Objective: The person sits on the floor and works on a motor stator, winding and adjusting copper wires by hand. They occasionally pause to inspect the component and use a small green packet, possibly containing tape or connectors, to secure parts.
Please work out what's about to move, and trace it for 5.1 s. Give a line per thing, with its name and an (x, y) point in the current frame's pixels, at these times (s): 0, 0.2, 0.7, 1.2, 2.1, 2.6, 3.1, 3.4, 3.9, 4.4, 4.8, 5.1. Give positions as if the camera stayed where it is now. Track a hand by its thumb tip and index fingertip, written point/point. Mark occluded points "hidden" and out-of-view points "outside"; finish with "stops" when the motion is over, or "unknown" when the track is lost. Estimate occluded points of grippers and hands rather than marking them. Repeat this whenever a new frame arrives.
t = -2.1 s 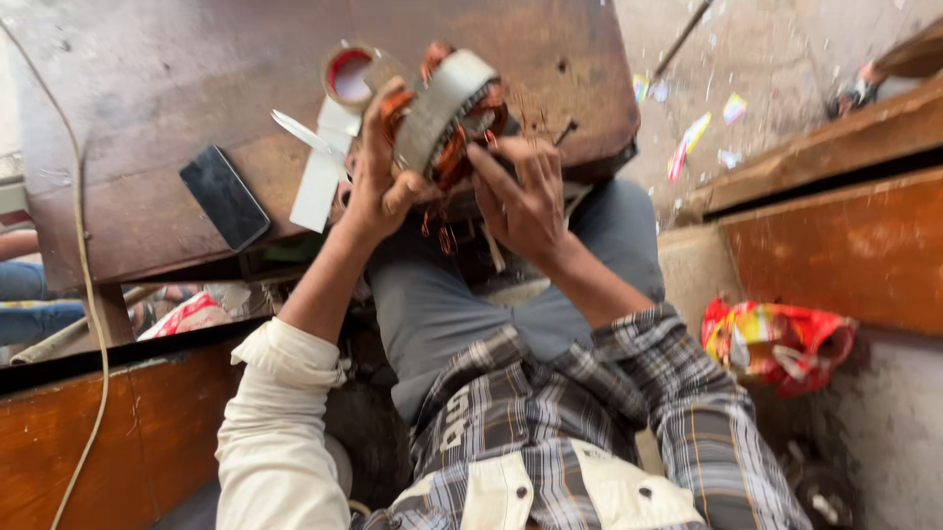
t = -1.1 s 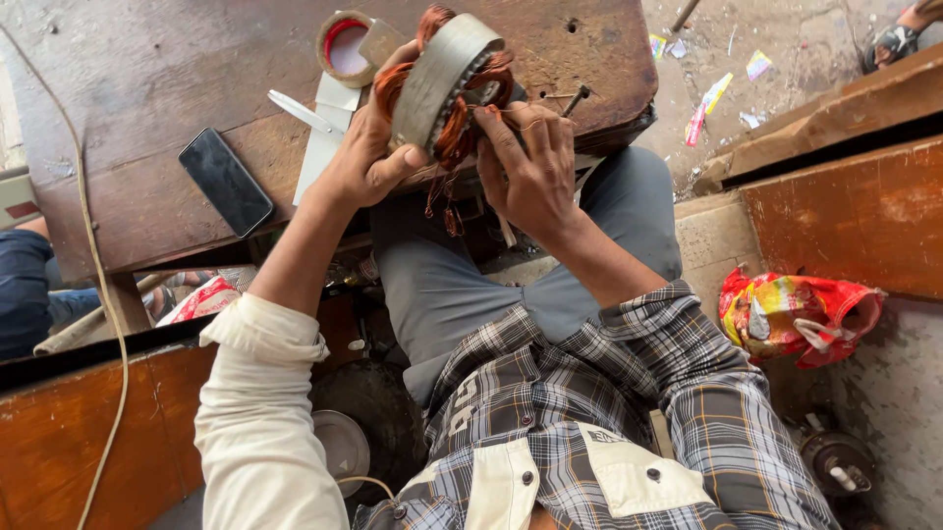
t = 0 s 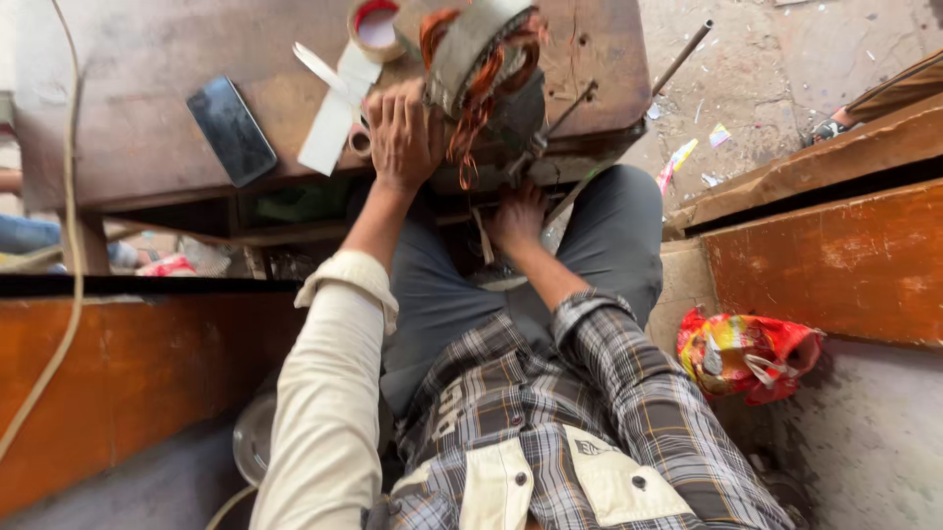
dark wooden drawer: (538, 174) (534, 174) (534, 196) (529, 189) (538, 181) (527, 176) (537, 133) (517, 125) (532, 172) (532, 196) (520, 166) (529, 165)
left hand: (437, 100)/(419, 69) (433, 93)/(415, 64) (438, 94)/(422, 67) (357, 133)/(321, 100) (375, 151)/(337, 80) (333, 201)/(302, 187) (358, 249)/(352, 247) (360, 238)/(358, 237) (355, 240)/(355, 236) (324, 205)/(327, 202) (349, 236)/(350, 230) (341, 196)/(304, 198)
right hand: (482, 208)/(502, 185) (492, 208)/(506, 191) (512, 255)/(532, 243) (501, 202)/(512, 208) (503, 200)/(516, 206) (494, 201)/(515, 207) (477, 157)/(502, 159) (478, 161)/(500, 148) (494, 153)/(516, 168) (483, 196)/(498, 192) (484, 161)/(484, 142) (484, 168)/(489, 141)

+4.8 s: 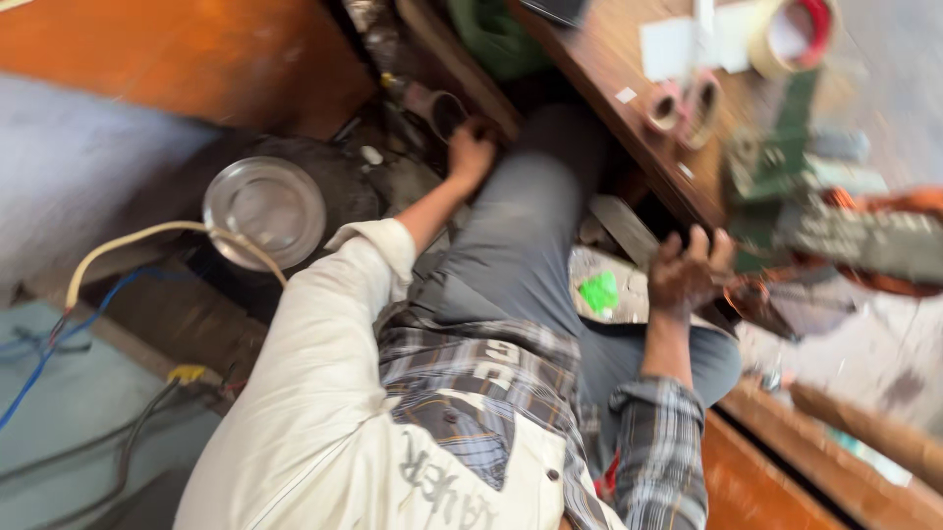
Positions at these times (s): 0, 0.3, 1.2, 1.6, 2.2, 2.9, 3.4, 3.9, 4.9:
green plastic bag: (495, 38) (495, 38) (505, 35) (509, 33) (464, 119) (505, 159) (487, 168) (488, 173) (492, 186)
pink-handled scissors: (693, 81) (693, 81) (693, 81) (693, 81) (709, 53) (646, 20) stops
white paper strips: (693, 44) (693, 44) (693, 44) (693, 44) (693, 44) (716, 84) (726, 89) (712, 95) (704, 81)
dark wooden drawer: (670, 250) (692, 296) stops
left hand: (489, 126)/(494, 122) (528, 93)/(502, 54) (535, 80)/(494, 51) (494, 18)/(486, 19) (442, 127)/(439, 128) (461, 174)/(455, 169) (461, 169)/(453, 158) unknown
right hand: (674, 228)/(699, 223) (673, 236)/(707, 229) (674, 237)/(687, 236) (627, 210)/(668, 185) (680, 83)/(727, 59) (663, 95)/(718, 77) (654, 108)/(684, 78) (636, 113)/(672, 76) (629, 139)/(651, 111)

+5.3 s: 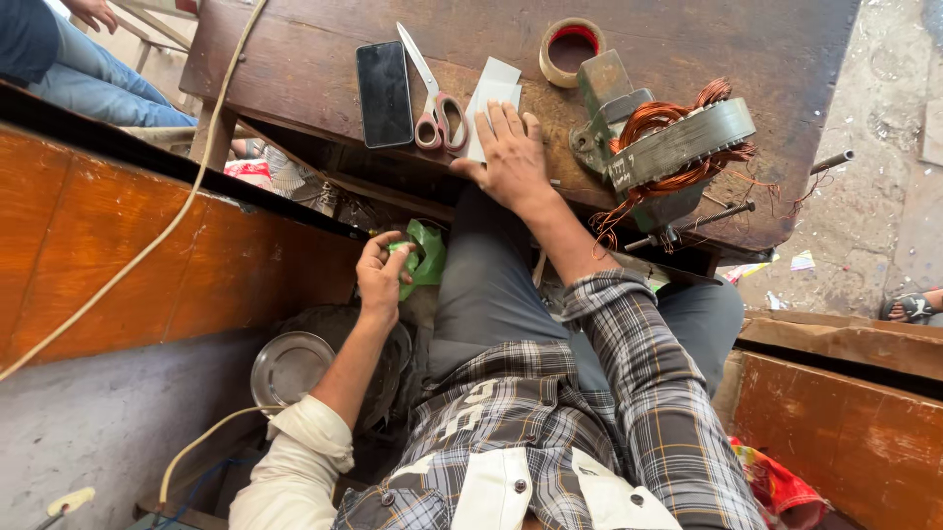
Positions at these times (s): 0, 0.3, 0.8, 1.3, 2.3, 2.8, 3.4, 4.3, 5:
green plastic bag: (421, 256) (418, 264) (417, 259) (397, 237) (355, 298) (371, 277) (365, 271) (390, 209) (360, 169)
white paper strips: (491, 100) (492, 104) (484, 108) (431, 213) (390, 303) hidden hidden hidden hidden
left hand: (403, 248)/(400, 235) (403, 252)/(401, 240) (401, 250)/(401, 238) (363, 226)/(372, 212) (277, 306)/(339, 260) (322, 310)/(374, 270) (395, 289)/(396, 267) (338, 156)/(347, 165) (316, 171)/(331, 170)
right hand: (458, 164)/(479, 112) (460, 188)/(472, 111) (467, 181)/(467, 111) (459, 217)/(434, 202) (408, 301)/(378, 297) (410, 285)/(410, 279) (383, 296)/(373, 268) (429, 289)/(415, 268) (468, 284)/(467, 266)

